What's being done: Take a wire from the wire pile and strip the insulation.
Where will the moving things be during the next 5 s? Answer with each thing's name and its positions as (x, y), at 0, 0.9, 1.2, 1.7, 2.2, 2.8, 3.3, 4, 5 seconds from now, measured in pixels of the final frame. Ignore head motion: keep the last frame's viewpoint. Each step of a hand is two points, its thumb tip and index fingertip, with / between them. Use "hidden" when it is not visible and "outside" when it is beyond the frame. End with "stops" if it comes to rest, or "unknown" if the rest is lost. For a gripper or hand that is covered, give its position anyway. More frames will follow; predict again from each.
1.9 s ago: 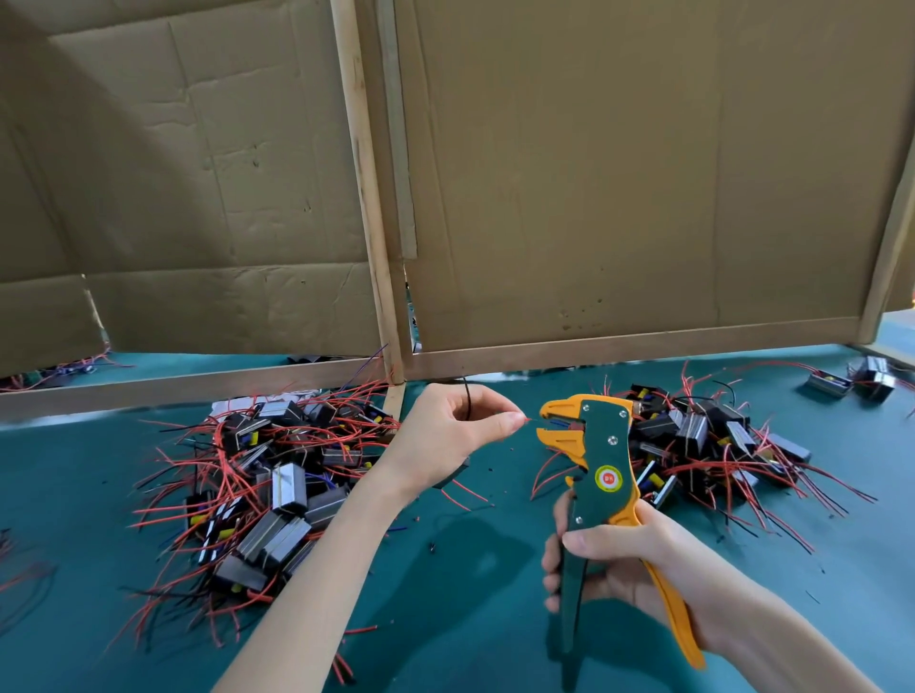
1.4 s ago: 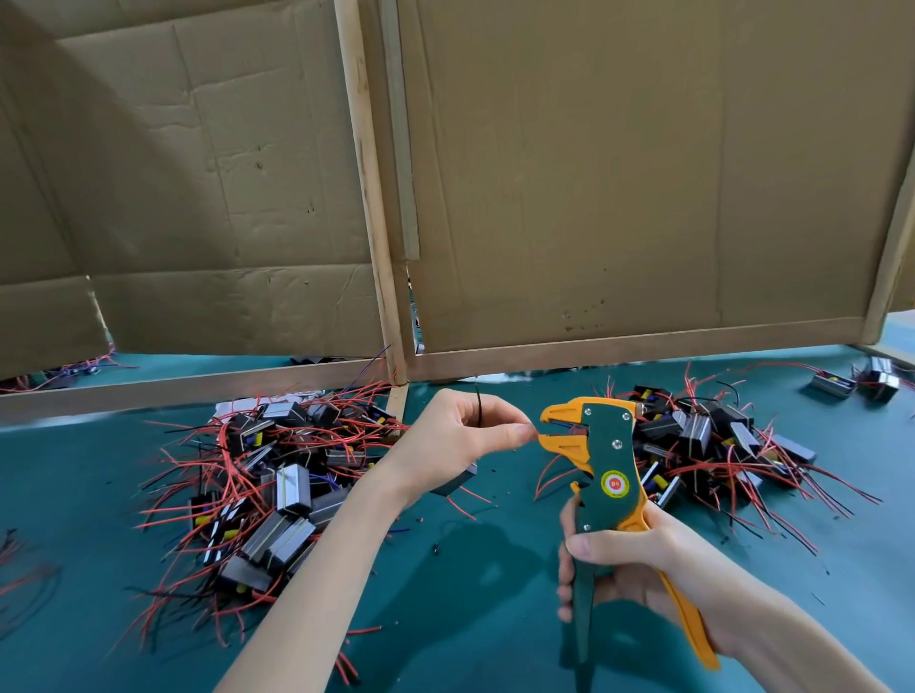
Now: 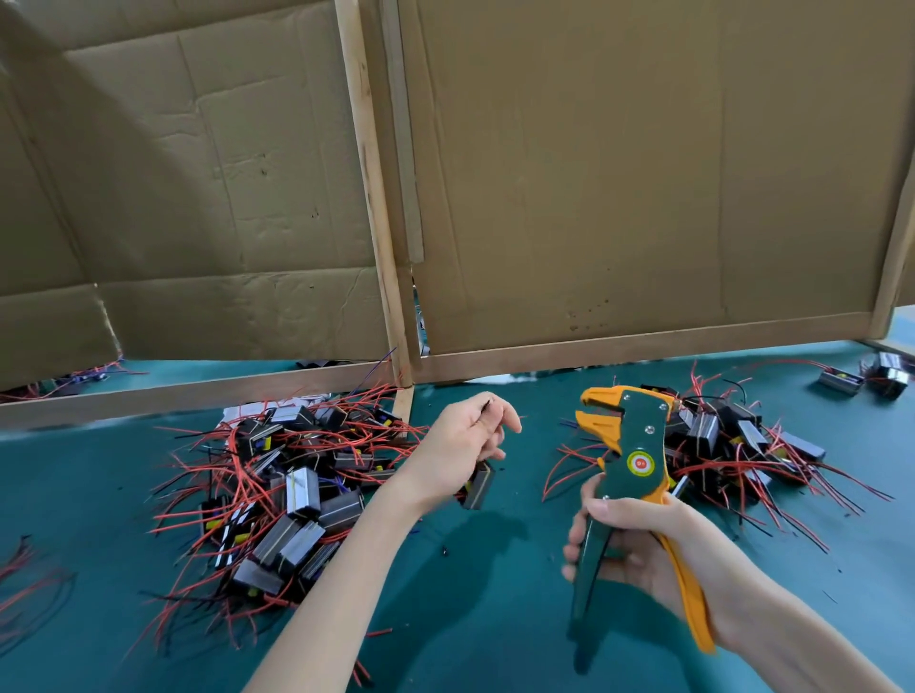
green and orange wire stripper: (639, 469) (628, 477) (629, 486) (623, 490) (617, 496) (619, 495) (619, 496) (620, 496) (635, 485)
small black module with wires: (476, 486) (501, 476) (494, 481) (473, 491) (556, 450) (651, 402) stops
left hand: (500, 398)/(517, 430) (544, 409)/(559, 428) (543, 415)/(555, 443) (523, 434)/(535, 457) (546, 336)/(559, 347) (391, 412)/(423, 386) (327, 412)/(332, 413) (322, 409)/(322, 405) (456, 431)/(485, 434)
right hand: (583, 516)/(574, 518) (585, 548)/(569, 537) (584, 564)/(577, 553) (558, 553)/(597, 582) (580, 556)/(568, 547) (582, 543)/(566, 535) (585, 540)/(568, 534) (585, 538)/(570, 534) (595, 531)/(578, 522)

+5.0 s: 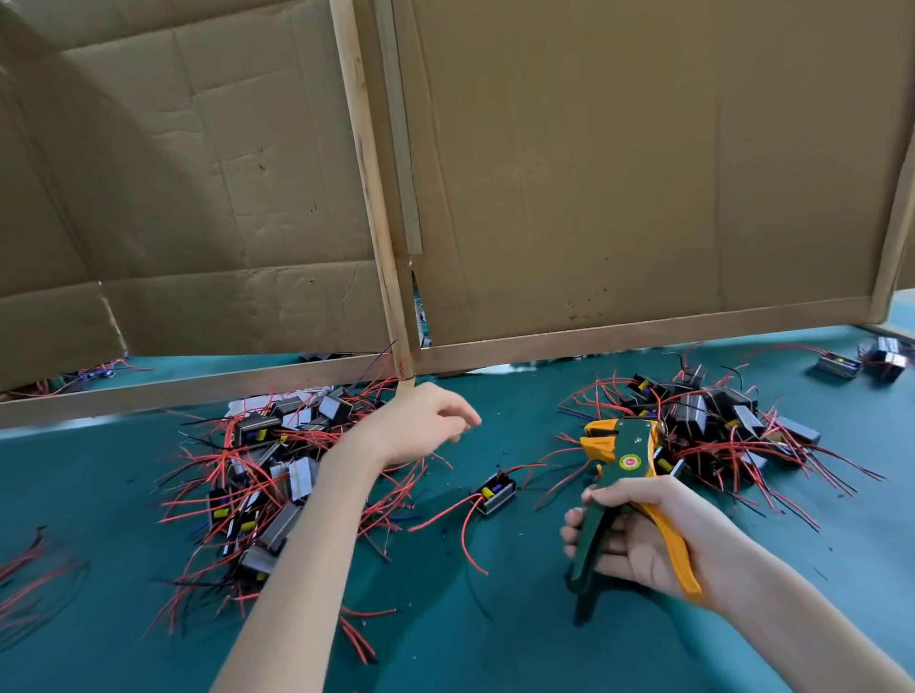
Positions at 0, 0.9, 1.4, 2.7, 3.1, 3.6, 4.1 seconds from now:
small black module with wires: (495, 493) (490, 436) (492, 451) (495, 445) (506, 442) (495, 443) (484, 453)
left hand: (455, 419)/(483, 422) (516, 394)/(524, 399) (546, 408)/(552, 419) (503, 384)/(538, 401) (513, 385)/(515, 374) (534, 400)/(537, 410) (532, 414)/(534, 428)
right hand: (590, 513)/(574, 505) (582, 511)/(569, 508) (582, 533)/(570, 517) (577, 513)/(567, 500) (578, 513)/(568, 507) (577, 533)/(567, 522) (570, 552)/(577, 538)

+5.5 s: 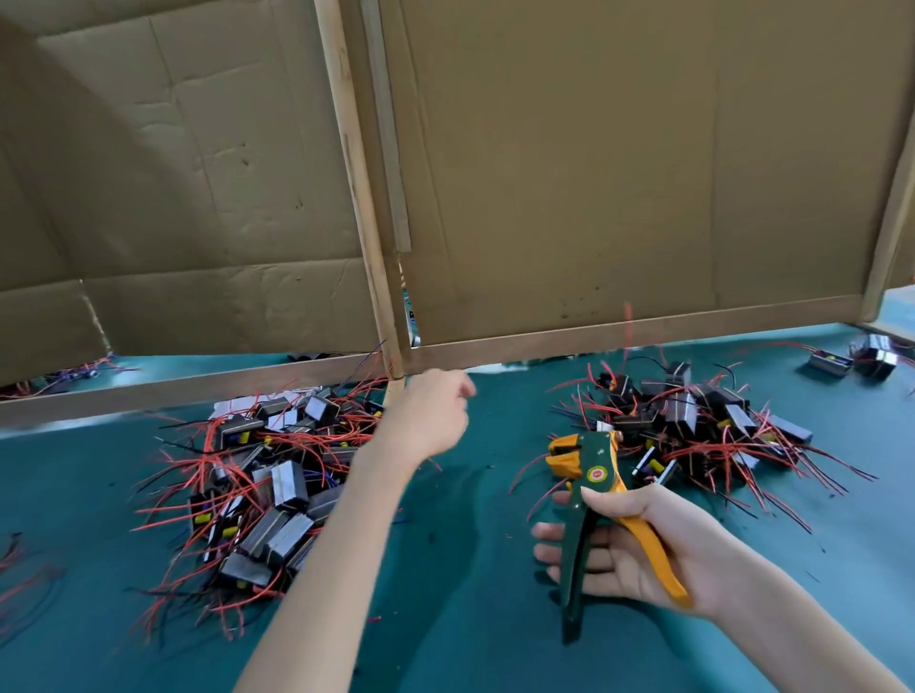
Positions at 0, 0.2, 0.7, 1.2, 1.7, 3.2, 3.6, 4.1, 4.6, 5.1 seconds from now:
green and orange wire stripper: (598, 481) (595, 482) (598, 483) (598, 479) (603, 476) (608, 456) (618, 455) (618, 467) (617, 475) (608, 458)
small black module with wires: hidden hidden (337, 405) (416, 366) (449, 445) (445, 468) (452, 468) (464, 471) (448, 472) (488, 518)
left hand: (456, 395)/(470, 381) (349, 402)/(338, 385) (346, 413)/(327, 388) (417, 338)/(419, 348) (466, 406)/(457, 418) (489, 390)/(504, 394) (519, 393)/(519, 398) (538, 402)/(539, 409) (534, 414)/(532, 425) (500, 429)/(518, 433)
right hand: (577, 505)/(546, 502) (577, 505)/(542, 504) (578, 508)/(545, 505) (580, 507)/(546, 501) (585, 504)/(553, 495) (568, 510)/(542, 467) (566, 528)/(555, 513) (549, 532)/(553, 525) (556, 551)/(564, 540) (559, 501)/(562, 524)

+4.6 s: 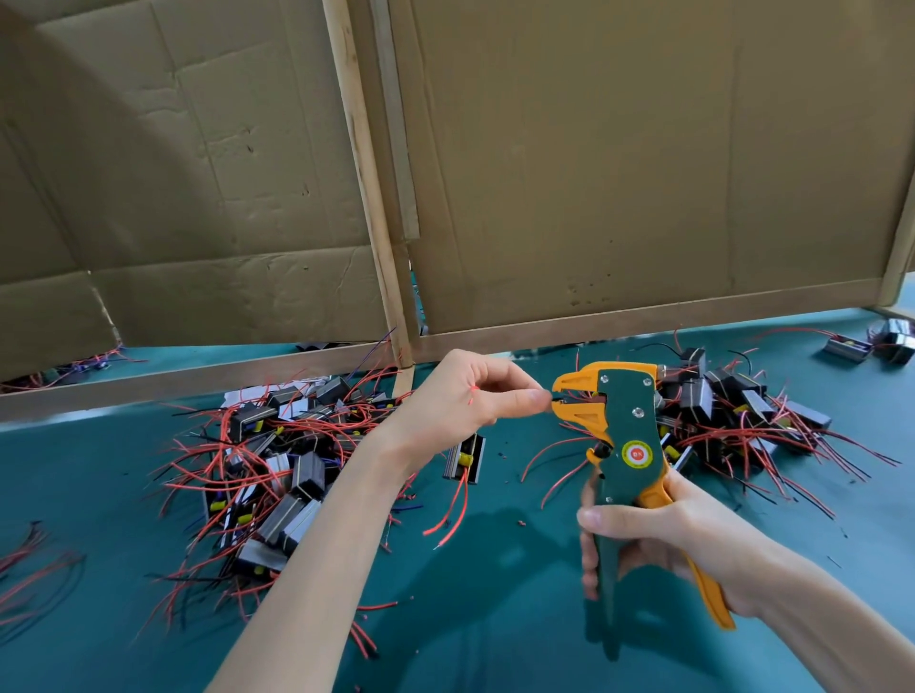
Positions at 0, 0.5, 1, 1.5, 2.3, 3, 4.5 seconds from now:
green and orange wire stripper: (636, 459) (626, 442) (631, 430) (650, 416) (638, 425) (641, 437) (680, 412)
small black module with wires: (463, 457) (503, 504) (491, 509) (500, 499) (499, 463) (494, 474) (577, 403)
left hand: (550, 398)/(549, 410) (514, 415)/(532, 419) (499, 431)/(505, 437) (512, 419)/(522, 426) (546, 368)/(556, 383) (544, 378)/(559, 395) (476, 352)/(497, 321)
right hand: (575, 535)/(582, 524) (577, 485)/(579, 509) (612, 444)/(571, 444) (615, 428)/(581, 423) (598, 482)/(574, 462) (582, 511)/(588, 503) (611, 448)/(596, 436)

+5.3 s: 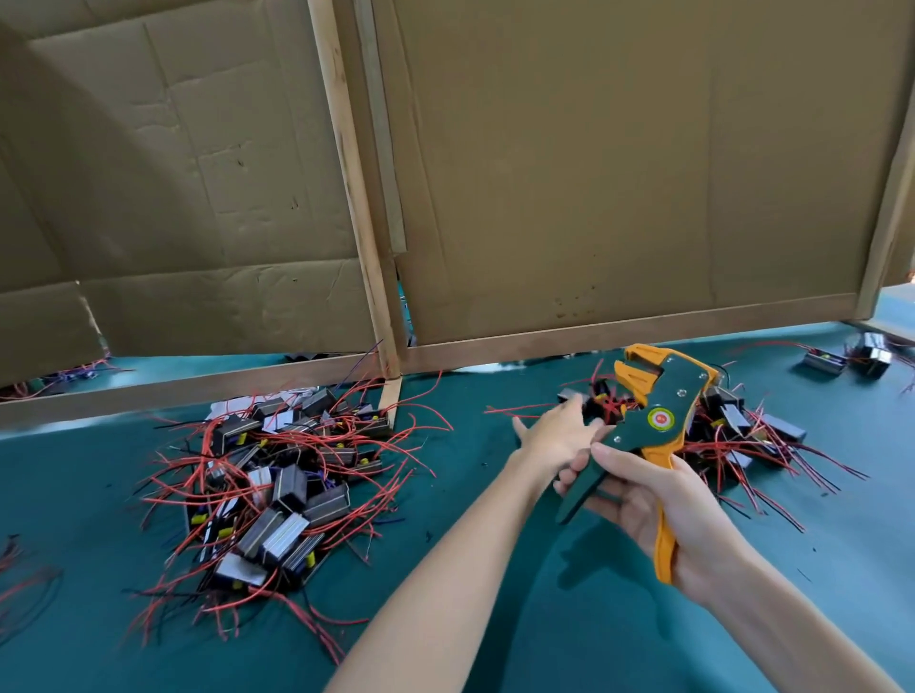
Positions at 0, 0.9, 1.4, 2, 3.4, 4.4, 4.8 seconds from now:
green and orange wire stripper: (659, 424) (661, 428) (661, 428) (659, 432) (598, 471) (620, 445) (605, 460)
small black module with wires: hidden hidden (484, 498) (475, 498) (475, 457) (477, 437) (477, 447)
left hand: (588, 415)/(584, 437) (419, 380)/(423, 382) (463, 455)/(480, 452) (498, 435)/(515, 431) (514, 415)/(524, 428) (504, 384)/(508, 385) (521, 404)/(524, 413)
right hand: (590, 455)/(579, 454) (594, 455)/(586, 452) (596, 452)/(591, 447) (593, 459)/(587, 452) (546, 542)/(549, 530) (564, 510)/(553, 491) (552, 538)/(547, 516)

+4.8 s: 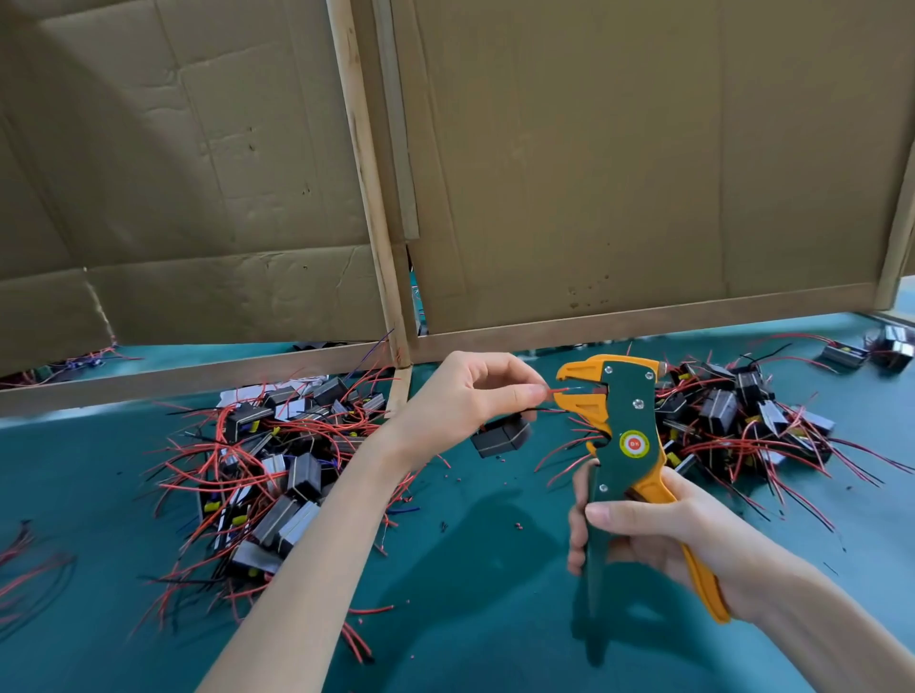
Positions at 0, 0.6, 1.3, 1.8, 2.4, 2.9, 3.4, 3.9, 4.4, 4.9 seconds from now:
green and orange wire stripper: (633, 449) (624, 465) (643, 450) (634, 458) (632, 459) (636, 455) (641, 453) (641, 453) (638, 443) (625, 450)
small black module with wires: (500, 434) (474, 438) (593, 327) (666, 383) stops
small black module with wires: hidden hidden hidden hidden hidden (486, 406) (500, 457) (498, 464) (508, 412) (485, 430)
left hand: (543, 392)/(548, 400) (529, 401)/(535, 413) (591, 302)/(599, 306) (434, 384)/(462, 364) (420, 406)/(421, 413) (482, 345)/(484, 354) (444, 409)/(463, 391) (515, 463)/(513, 456) (508, 390)/(503, 379) (520, 395)/(517, 403)
right hand: (580, 526)/(572, 505) (560, 531)/(589, 540) (587, 487)/(580, 490) (582, 496)/(576, 497) (583, 501)/(575, 499) (583, 494)/(579, 491) (588, 489)/(583, 488) (589, 491)/(579, 489) (578, 494)/(570, 491) (572, 518)/(562, 506)

